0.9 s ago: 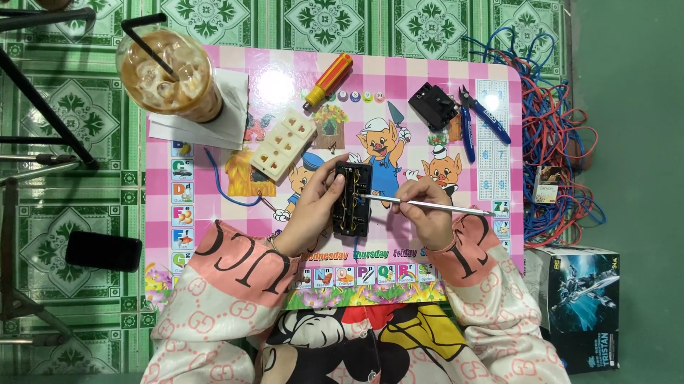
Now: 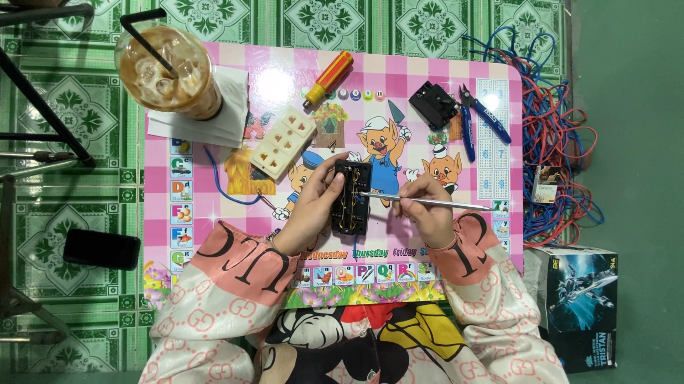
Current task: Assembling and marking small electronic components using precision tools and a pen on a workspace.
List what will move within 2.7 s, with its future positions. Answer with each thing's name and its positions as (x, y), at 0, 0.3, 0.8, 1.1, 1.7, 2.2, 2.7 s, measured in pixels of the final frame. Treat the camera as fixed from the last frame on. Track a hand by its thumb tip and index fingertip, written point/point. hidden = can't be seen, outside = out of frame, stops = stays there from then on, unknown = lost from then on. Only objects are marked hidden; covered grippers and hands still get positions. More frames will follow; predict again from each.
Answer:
black socket housing with brass contacts: (351, 197) (351, 198) (346, 193) (348, 196) (349, 187) (340, 177) (338, 198)
slim silver precision screwdriver: (425, 202) (425, 204) (417, 191) (424, 188) (447, 176) (439, 179) (437, 186)
left hand: (340, 176)/(348, 154) (340, 176)/(347, 154) (338, 176)/(340, 151) (341, 177)/(342, 154) (361, 181)/(347, 151) (352, 174)/(345, 147) (347, 173)/(344, 150)
right hand: (402, 198)/(404, 196) (400, 200)/(401, 198) (396, 190)/(398, 188) (402, 185)/(400, 183) (425, 172)/(428, 169) (417, 175)/(420, 172) (417, 184)/(418, 182)

